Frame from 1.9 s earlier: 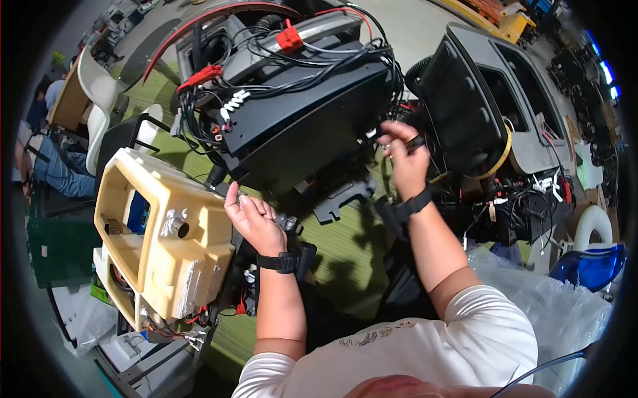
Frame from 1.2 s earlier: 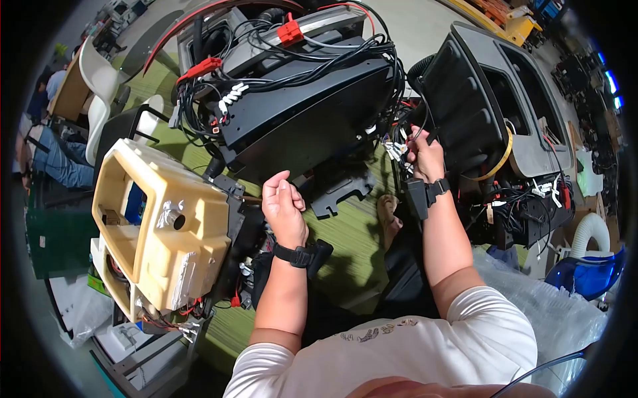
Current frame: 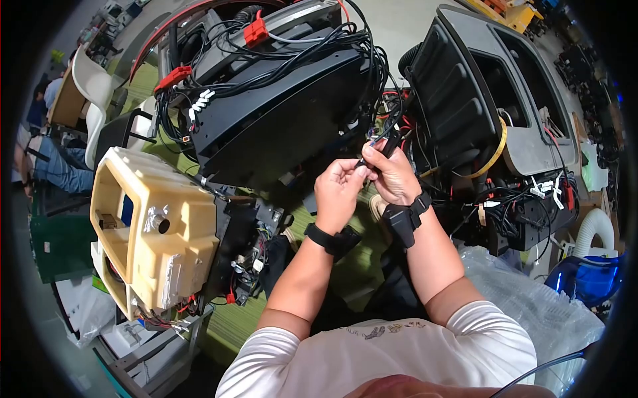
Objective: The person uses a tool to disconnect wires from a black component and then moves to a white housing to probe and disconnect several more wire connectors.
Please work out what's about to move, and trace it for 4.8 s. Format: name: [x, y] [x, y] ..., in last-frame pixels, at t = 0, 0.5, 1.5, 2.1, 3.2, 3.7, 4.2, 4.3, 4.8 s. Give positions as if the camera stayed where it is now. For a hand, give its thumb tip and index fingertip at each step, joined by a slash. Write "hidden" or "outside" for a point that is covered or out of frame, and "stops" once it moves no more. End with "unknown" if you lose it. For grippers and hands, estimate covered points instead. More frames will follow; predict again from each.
black pen-shaped hand tool: [390, 148] [382, 150] [381, 150] [398, 148] [387, 164] [386, 170] stops
black cable with small black connector: [367, 154] [354, 156] [350, 157] [350, 158] [338, 155] [338, 154] [341, 154] stops
left hand: [365, 168]/[362, 164] [351, 163]/[355, 163] [347, 160]/[349, 159] [349, 156]/[356, 159] [330, 148]/[341, 148] [330, 148]/[344, 149] [330, 150]/[346, 146] stops
right hand: [368, 148]/[368, 152] [361, 151]/[354, 152] [356, 152]/[351, 149] [377, 144]/[367, 140] [367, 159]/[367, 152] [361, 163]/[365, 158] [367, 161]/[370, 155] stops

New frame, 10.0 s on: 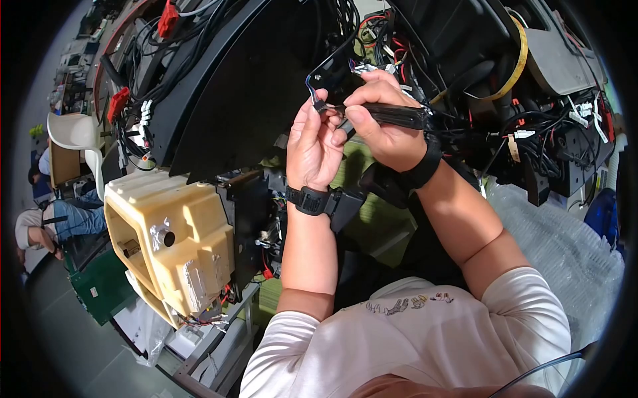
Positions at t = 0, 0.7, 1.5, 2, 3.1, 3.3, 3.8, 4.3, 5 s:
black pen-shaped hand tool: [386, 114] [386, 111] [350, 123] [347, 105] [438, 85] [420, 88] [415, 75] stops
black cable with small black connector: [319, 105] [320, 106] [309, 108] [329, 98] [353, 89] stops
left hand: [311, 108]/[321, 92] [310, 108]/[321, 92] [298, 112]/[311, 98] [326, 111]/[330, 104] [393, 69]/[387, 65] [396, 68]/[389, 65] [396, 72]/[392, 64] [398, 73]/[393, 63] [401, 73]/[396, 66]
right hand: [344, 115]/[352, 108] [348, 111]/[355, 106] [331, 125]/[339, 115] [348, 122]/[357, 117] [416, 71]/[415, 68] [406, 74]/[405, 69] [407, 66]/[407, 63] [404, 66]/[404, 63] [404, 71]/[403, 65]

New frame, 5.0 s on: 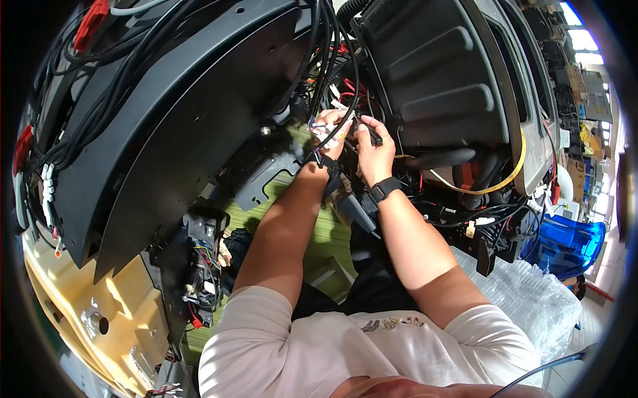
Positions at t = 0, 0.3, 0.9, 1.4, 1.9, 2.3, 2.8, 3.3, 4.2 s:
left hand: [350, 123]/[347, 114] [346, 123]/[345, 114] [347, 122]/[347, 113] [346, 121]/[345, 112] [347, 121]/[347, 113] [346, 121]/[347, 112] [347, 121]/[347, 112] [347, 121]/[347, 112] [319, 138]/[312, 127]
right hand: [361, 127]/[361, 119] [361, 127]/[361, 120] [360, 128]/[360, 122] [361, 128]/[361, 122] [359, 128]/[360, 123] [361, 127]/[361, 122] [360, 128]/[360, 124] [359, 129]/[359, 125] [347, 130]/[345, 129]

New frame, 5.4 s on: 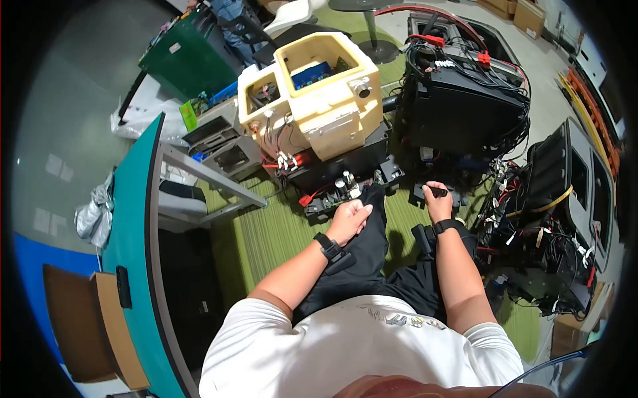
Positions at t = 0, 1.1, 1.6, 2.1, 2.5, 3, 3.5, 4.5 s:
black pen-shaped hand tool: [436, 191] [447, 209] [430, 214] [429, 217] [412, 218] [393, 198] [365, 180] [306, 122]
cream-white plastic housing: [314, 97] [314, 97] [314, 97] [315, 99] [310, 104] [310, 104] [302, 99] [279, 103]
red and black wire bundle with white connectors: [285, 157] [295, 157] [272, 137] [286, 157] [286, 157] [286, 157] [282, 157] [287, 156]
left hand: [370, 206]/[362, 217] [293, 159]/[296, 156] [270, 137]/[262, 134] [271, 138]/[274, 140] [260, 150]/[265, 151] [252, 147]/[257, 149] [270, 143]/[272, 139] [269, 145]/[280, 138]
right hand: [424, 188]/[427, 186] [438, 204]/[435, 210] [424, 211]/[421, 214] [419, 218]/[420, 223] [409, 213]/[403, 218] [386, 194]/[382, 201] [359, 175]/[356, 179] [300, 122]/[300, 120]

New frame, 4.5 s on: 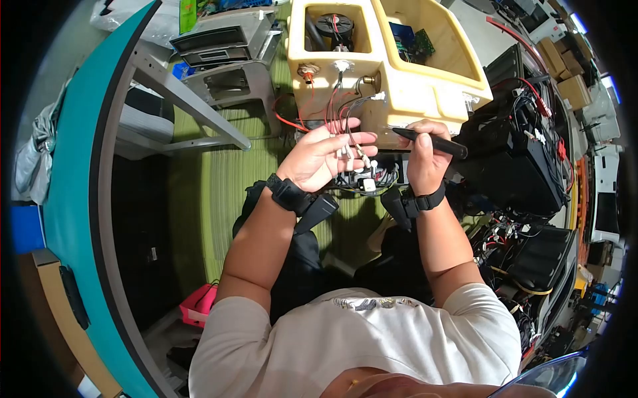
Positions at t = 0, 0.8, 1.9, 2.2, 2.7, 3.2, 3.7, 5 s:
black pen-shaped hand tool: [431, 141] [425, 158] [419, 161] [421, 159] [415, 164] [420, 158] [424, 160] [413, 160]
left hand: [342, 129]/[360, 123] [344, 120]/[362, 129] [342, 126]/[359, 130] [350, 126]/[354, 129] [352, 122]/[351, 130] [351, 121]/[352, 132] [352, 122]/[355, 135] [358, 125]/[357, 128]
right hand: [422, 135]/[417, 128] [411, 150]/[411, 148] [408, 153]/[406, 149] [413, 151]/[409, 148] [402, 154]/[401, 157] [408, 147]/[406, 149] [414, 150]/[411, 148] [401, 150]/[401, 150]

